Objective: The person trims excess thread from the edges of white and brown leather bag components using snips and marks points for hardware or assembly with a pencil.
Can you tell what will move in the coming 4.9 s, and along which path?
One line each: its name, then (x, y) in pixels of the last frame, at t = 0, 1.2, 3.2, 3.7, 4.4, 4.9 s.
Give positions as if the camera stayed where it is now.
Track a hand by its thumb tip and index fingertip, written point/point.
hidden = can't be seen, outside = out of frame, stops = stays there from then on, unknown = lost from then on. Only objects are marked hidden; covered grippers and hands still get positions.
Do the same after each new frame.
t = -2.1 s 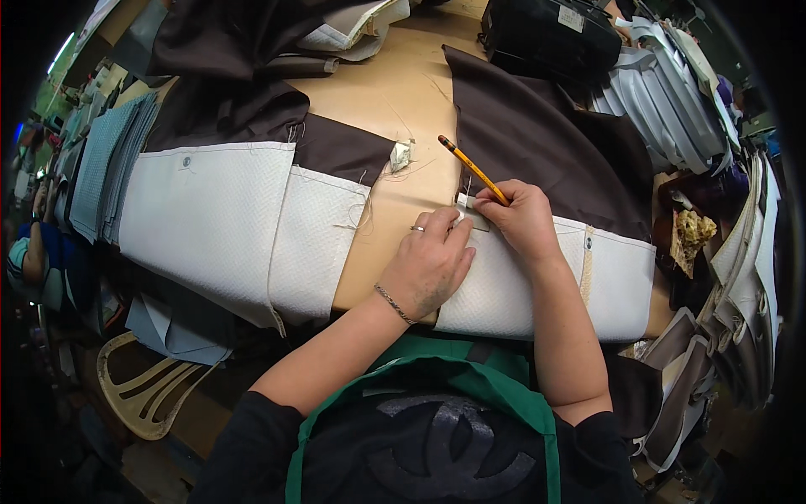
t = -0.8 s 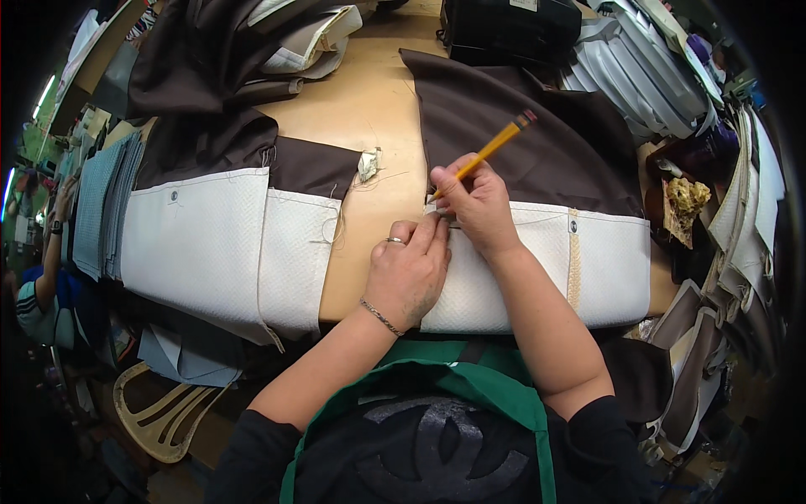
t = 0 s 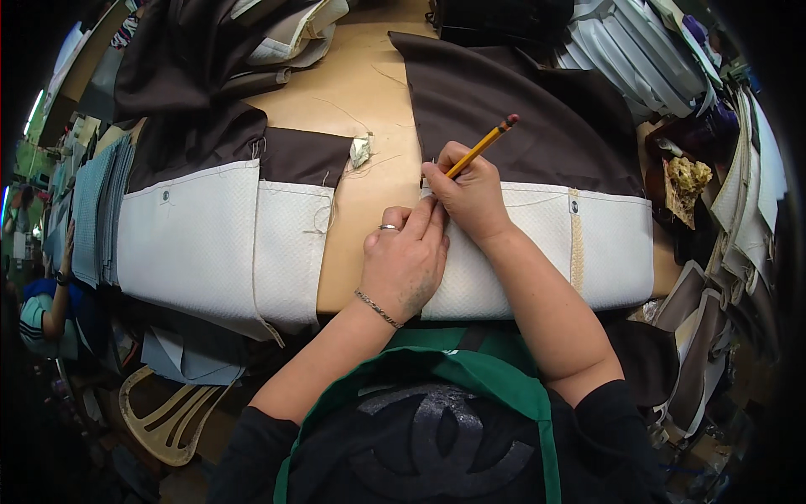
yellow pencil: (475, 151) (494, 127) (653, 38) (590, 219) (578, 265) (615, 263)
small gray square template: hidden (444, 195) hidden (569, 251) (557, 284) (575, 279)
white and brown bag panel with tan stripe: (529, 192) (529, 192) (463, 192) (406, 197) (422, 164) (441, 155)
left hand: (441, 243)/(440, 204) (437, 241)/(437, 207) (358, 356)/(379, 311) (424, 191)/(425, 174) (444, 323)/(481, 308) (526, 274)/(539, 266)
right hand: (423, 166)/(443, 179) (454, 164)/(459, 156) (633, 34)/(622, 33) (581, 247)/(578, 234) (567, 283)/(570, 287) (582, 271)/(589, 270)

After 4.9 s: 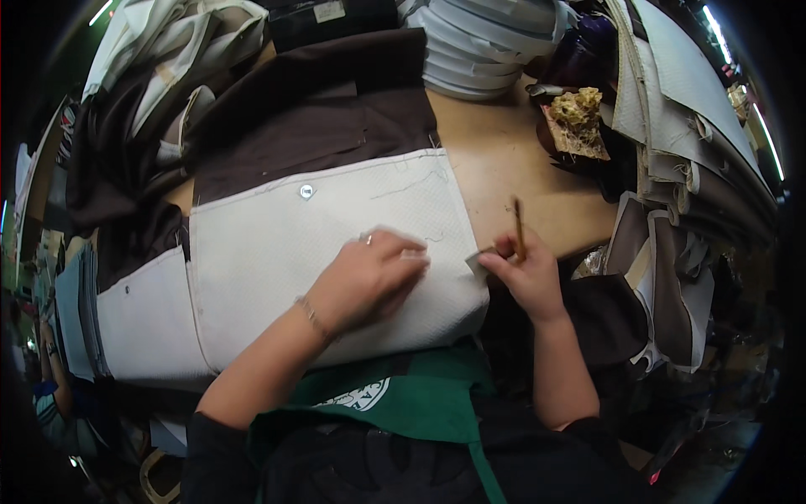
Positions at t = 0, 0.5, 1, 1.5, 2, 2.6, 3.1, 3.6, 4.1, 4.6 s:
yellow pencil: (519, 231) (452, 129) (468, 130) (461, 134) (512, 117) (476, 123) (473, 124) (474, 129) (434, 133) (492, 123)
small gray square template: (480, 262) (435, 173) (434, 170) stops
left hand: (410, 275)/(419, 263) (421, 180)/(424, 163) (422, 183)/(432, 167) (418, 182)/(427, 163) (425, 180)/(428, 163) stops
right hand: (483, 253)/(493, 248) (454, 153)/(458, 146) (468, 155)/(474, 157) (465, 158)/(471, 159) (476, 132)/(471, 146) (433, 140)/(448, 146) (435, 140)/(448, 149) (438, 143)/(448, 148) (444, 138)/(445, 141) (445, 131)/(462, 138)

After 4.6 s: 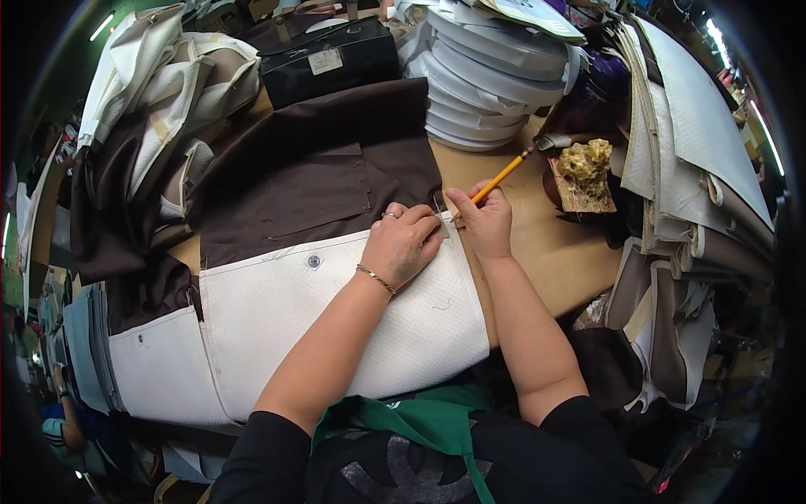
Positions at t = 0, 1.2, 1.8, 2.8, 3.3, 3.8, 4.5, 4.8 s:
yellow pencil: (496, 180) (484, 187) (420, 202) (478, 242) (307, 263) (305, 262) (327, 223) (341, 247)
small gray square template: (442, 228) (439, 230) hidden (482, 280) (331, 292) (327, 292) stops
white and brown bag panel with tan stripe: (327, 249) (327, 249) (327, 249) (400, 250) stops
left hand: (435, 240)/(436, 226) (433, 238)/(435, 225) (435, 242)/(428, 220) (446, 369)/(434, 329) (345, 337)/(327, 317) (344, 334)/(324, 305) stops
right hand: (449, 190)/(466, 195) (444, 195)/(456, 205) (432, 227)/(437, 210) (480, 269)/(487, 265) (327, 278)/(328, 271) (326, 277)/(326, 270) (293, 230)/(298, 248) (298, 277)/(317, 276)

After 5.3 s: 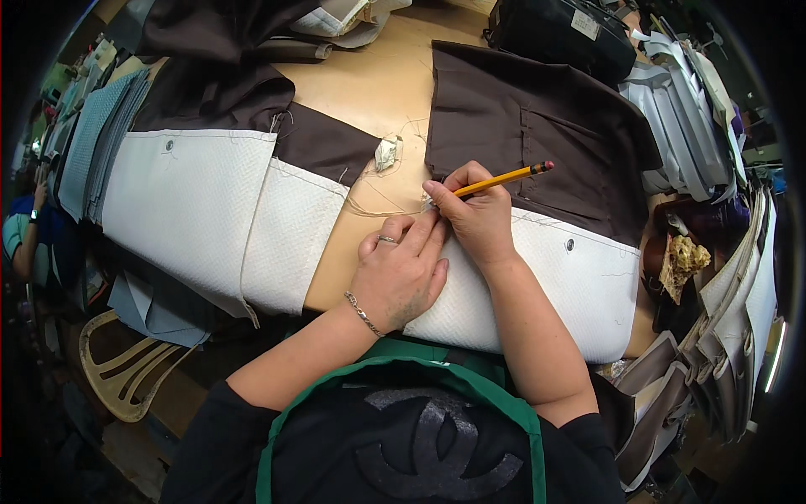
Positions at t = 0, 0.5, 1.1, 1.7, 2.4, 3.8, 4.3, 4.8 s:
yellow pencil: (494, 181) (493, 184) (498, 184) (444, 182) (508, 197) (618, 213) stops
small gray square template: hidden hidden hidden (449, 206) (510, 234) hidden (610, 237) (610, 237)
white and brown bag panel with tan stripe: (539, 222) (539, 222) (539, 222) (539, 222) (563, 238) (571, 408) (778, 296) (752, 318)
left hand: (438, 265)/(443, 223) (438, 264)/(442, 222) (439, 264)/(443, 222) (437, 264)/(434, 222) (447, 268)/(439, 246) unknown
right hand: (429, 185)/(448, 196) (434, 186)/(454, 197) (437, 184)/(457, 197) (450, 214)/(456, 184) (506, 227)/(520, 222) (619, 442)/(651, 403) unknown

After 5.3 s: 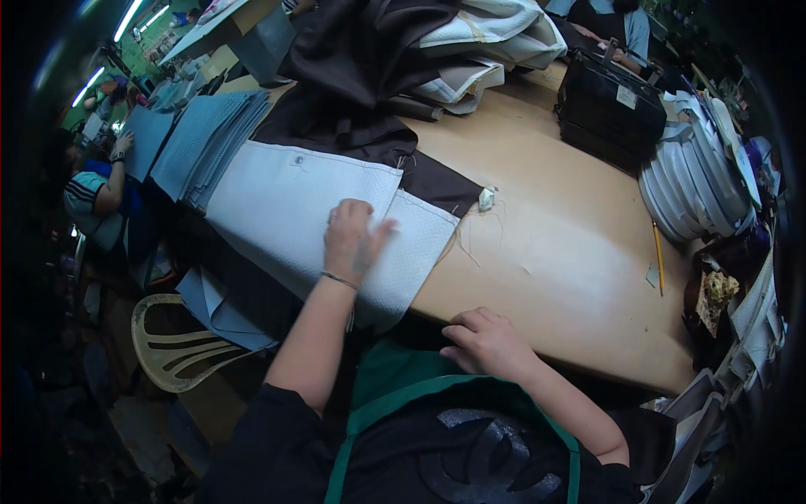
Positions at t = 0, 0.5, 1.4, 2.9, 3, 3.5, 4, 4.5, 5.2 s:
white and brown bag panel with snap: (300, 202) (254, 191) (139, 368) (445, 190) (445, 190) (445, 190) (445, 190) (445, 190) (535, 267)
white and brown bag panel with tan stripe: (413, 239) (413, 239) (413, 239) (314, 225) (317, 225) (232, 302) (207, 341) (280, 188) (328, 168)
left hand: (379, 219)/(371, 215) (233, 190)/(243, 182) (130, 311)/(124, 284) (212, 241)/(218, 237) (213, 238)/(213, 232) (175, 232)/(173, 225) (109, 287)/(108, 276) (60, 230)/(54, 187) (464, 296)/(484, 251)
right hand: (449, 355)/(450, 335) (409, 329)/(395, 283) (366, 201)/(374, 178) (361, 192)/(375, 138) (351, 182)/(368, 126) (294, 375)/(283, 377) (252, 315)/(238, 310) (275, 68)/(287, 31) (519, 366)/(555, 335)

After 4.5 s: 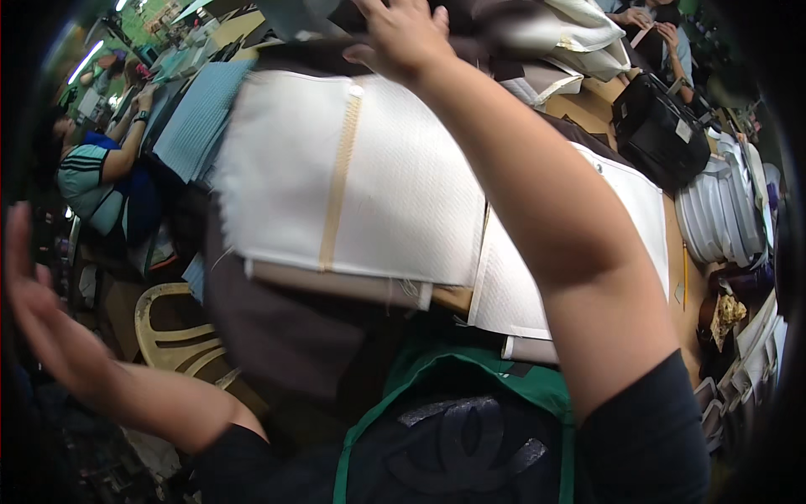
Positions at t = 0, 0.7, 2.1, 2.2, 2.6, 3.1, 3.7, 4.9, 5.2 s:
white and brown bag panel with snap: (567, 258) (596, 281) (622, 273) (610, 280) (604, 304) (610, 305) (616, 304) (637, 313) (641, 315)
white and brown bag panel with tan stripe: (346, 183) (402, 159) stops
dark thread snips: hidden hidden hidden hidden hidden hidden hidden (698, 335) (678, 344)
left hand: (45, 275)/(32, 197) (532, 305)/(557, 264) (652, 117)/(652, 84) (653, 189)/(671, 148) (571, 360)/(586, 315) unknown
right hand: (344, 35)/outside (564, 366)/(596, 338) (625, 330)/(655, 306) (621, 331)/(652, 307) (633, 293)/(651, 272) (648, 278)/(645, 276) (649, 283)/(647, 279) (689, 339)/(690, 333) (677, 356)/(682, 349)

